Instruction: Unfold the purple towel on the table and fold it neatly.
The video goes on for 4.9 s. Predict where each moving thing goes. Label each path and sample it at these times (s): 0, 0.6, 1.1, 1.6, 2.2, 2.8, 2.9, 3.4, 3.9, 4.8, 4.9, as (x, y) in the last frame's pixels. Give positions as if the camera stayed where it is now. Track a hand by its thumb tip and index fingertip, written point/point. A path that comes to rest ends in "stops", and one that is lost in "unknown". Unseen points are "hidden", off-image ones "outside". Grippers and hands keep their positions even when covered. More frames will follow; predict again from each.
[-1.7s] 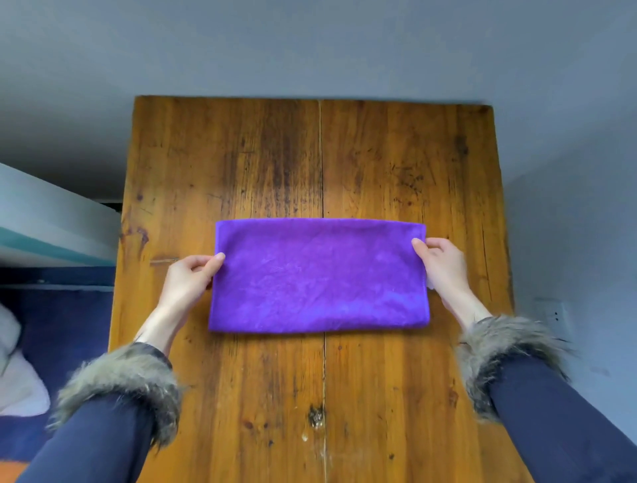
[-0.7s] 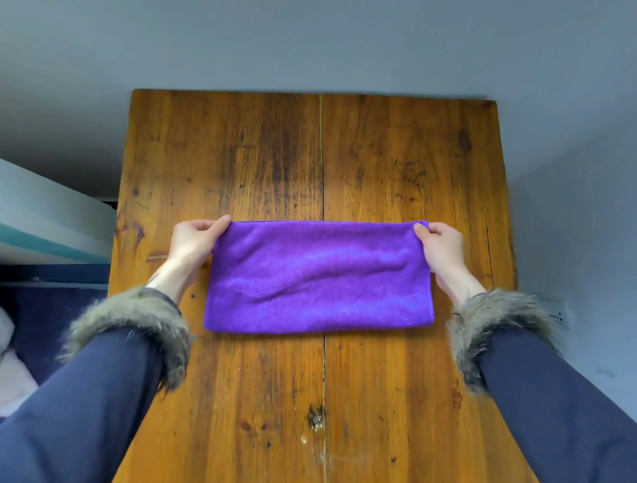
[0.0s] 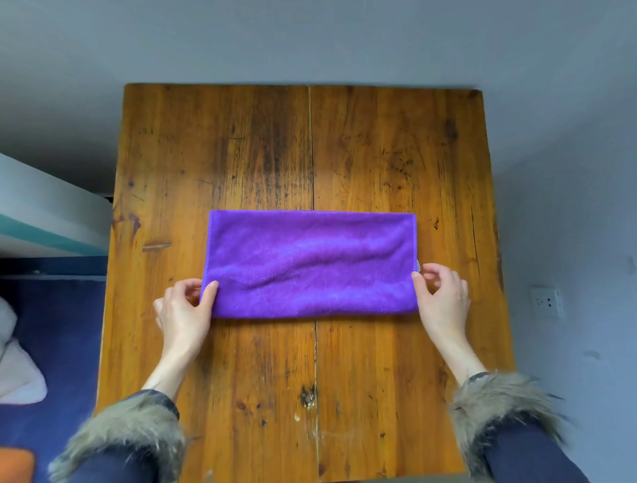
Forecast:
purple towel: (312, 264) (312, 265) (310, 265) (314, 267) (316, 266) (317, 271) (324, 274) (376, 270) (369, 266) stops
left hand: (213, 281)/(202, 283) (216, 282)/(208, 308) (314, 277)/(311, 246) (208, 256)/(197, 245) (218, 249)/(211, 249) (228, 255)/(225, 253) (249, 254)/(245, 250) (393, 247)/(387, 234) (404, 260)/(402, 247) (369, 274)/(368, 242) (368, 263)/(366, 232)
right hand: (415, 273)/(422, 267) (415, 296)/(410, 301) (341, 274)/(346, 246) (344, 267)/(354, 238) (280, 273)/(289, 241) (289, 274)/(296, 235) (319, 278)/(326, 239) (418, 279)/(408, 272) (426, 282)/(409, 280) (418, 263)/(423, 248) (393, 263)/(399, 234)

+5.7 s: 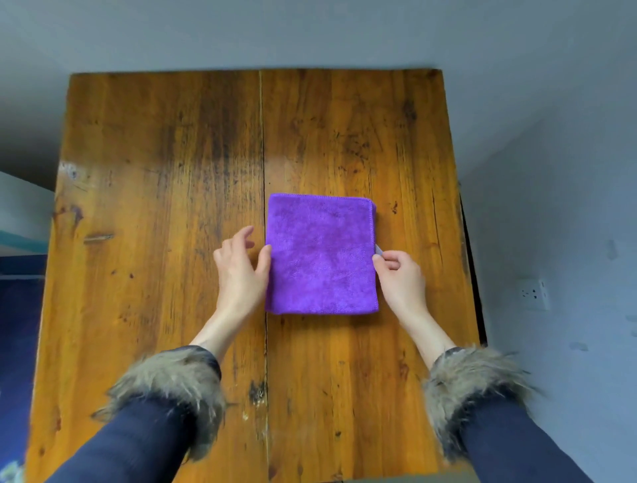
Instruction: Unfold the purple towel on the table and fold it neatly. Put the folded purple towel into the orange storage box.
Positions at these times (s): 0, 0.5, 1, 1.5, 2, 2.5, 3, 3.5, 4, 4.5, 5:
purple towel: (321, 254) (322, 253) (318, 260) (315, 263) (311, 264) (218, 304) outside outside outside outside outside
left hand: (265, 246)/(252, 227) (282, 250)/(272, 237) (277, 259)/(274, 247) (273, 261)/(272, 248) (266, 269)/(263, 257) (147, 332)/(147, 310) outside outside outside outside outside
right hand: (378, 253)/(379, 253) (359, 242)/(364, 257) (354, 242)/(359, 261) (341, 244)/(336, 247) (343, 248)/(342, 254) (249, 281)/(249, 279) outside outside outside outside outside

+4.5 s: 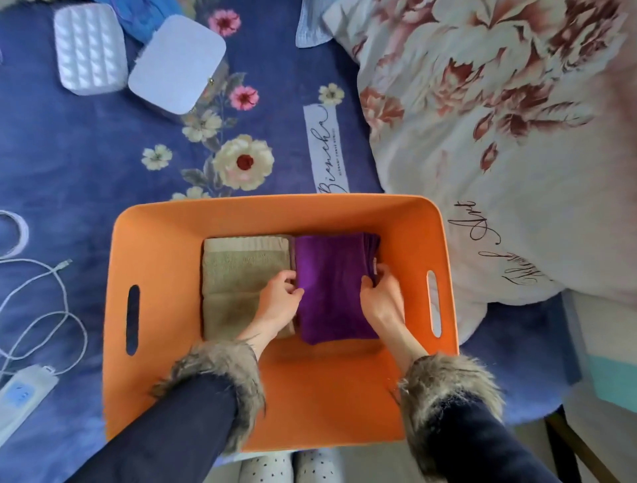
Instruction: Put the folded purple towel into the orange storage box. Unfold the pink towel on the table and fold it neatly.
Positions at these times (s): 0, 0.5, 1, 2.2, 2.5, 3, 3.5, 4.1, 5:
purple towel: (336, 287) (337, 285) (337, 285) (356, 274) stops
left hand: (301, 290)/(299, 277) (319, 306)/(319, 267) (324, 321)/(324, 262) outside unknown
right hand: (366, 275)/(375, 263) (357, 298)/(367, 253) (354, 319)/(351, 256) outside unknown

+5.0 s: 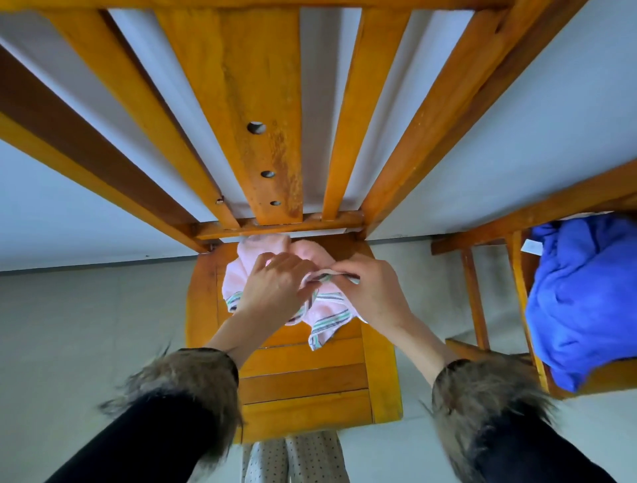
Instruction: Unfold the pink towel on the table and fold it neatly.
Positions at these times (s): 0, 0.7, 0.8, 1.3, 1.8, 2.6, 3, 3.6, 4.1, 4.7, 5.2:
pink towel with striped border: (299, 284) (304, 298) (302, 297) (299, 325) hidden hidden hidden hidden hidden outside outside
left hand: (311, 290)/(308, 277) (286, 335)/(272, 341) (301, 333)/(289, 337) (248, 318)/(250, 300) unknown
right hand: (329, 271)/(323, 263) (340, 329)/(340, 298) (314, 338)/(311, 311) (340, 298)/(330, 295) unknown

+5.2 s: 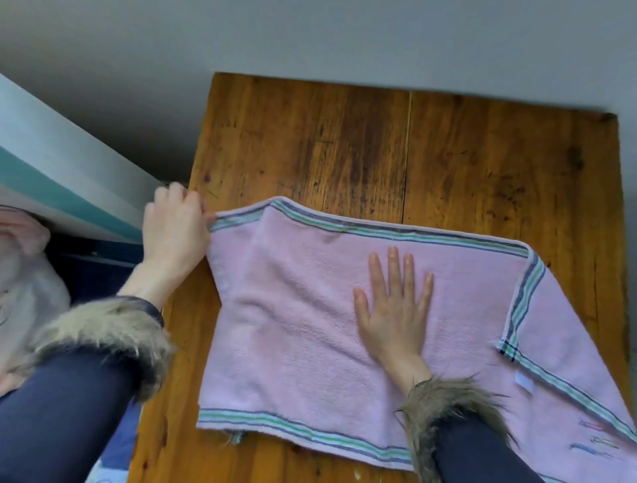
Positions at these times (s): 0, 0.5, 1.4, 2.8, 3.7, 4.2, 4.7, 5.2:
pink towel with striped border: (398, 349) (397, 343) (387, 345) (373, 347) (397, 355) (349, 335) (351, 345) (352, 392)
left hand: (209, 206)/(198, 212) (228, 267)/(225, 241) (184, 284)/(181, 284) (321, 346)/(320, 310) (420, 338)/(416, 311) (445, 365)/(433, 362) (475, 397)/(471, 411) (347, 379)/(351, 389)
right hand: (359, 288)/(377, 254) (360, 289)/(378, 254) (362, 289)/(379, 254) (384, 311)/(393, 275) (531, 320)/(537, 346) (451, 303)/(419, 282) (502, 270)/(503, 275) (440, 267)/(446, 271)

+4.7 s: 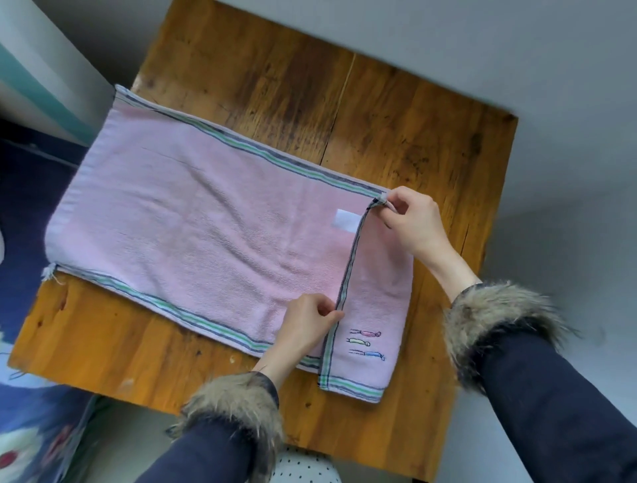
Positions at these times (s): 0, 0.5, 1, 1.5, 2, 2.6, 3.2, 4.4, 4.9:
pink towel with striped border: (244, 244) (215, 250) (163, 229) (186, 230) (214, 252) (241, 290) (237, 289) (244, 282) (209, 286)
left hand: (341, 310)/(334, 318) (215, 242)/(216, 249) (63, 181)/(72, 183) (123, 214)/(95, 191) (165, 194)/(162, 159) (232, 201)/(252, 176) (184, 177)/(178, 180) (212, 187)/(195, 183) (121, 130)/(128, 140)
right hand: (377, 204)/(375, 207) (299, 159)/(307, 168) (132, 80)/(143, 88) (219, 170)/(206, 144) (266, 212)/(270, 180) (326, 249)/(336, 258) (343, 221)/(353, 224) (357, 201)/(353, 203) (375, 217)/(370, 215)

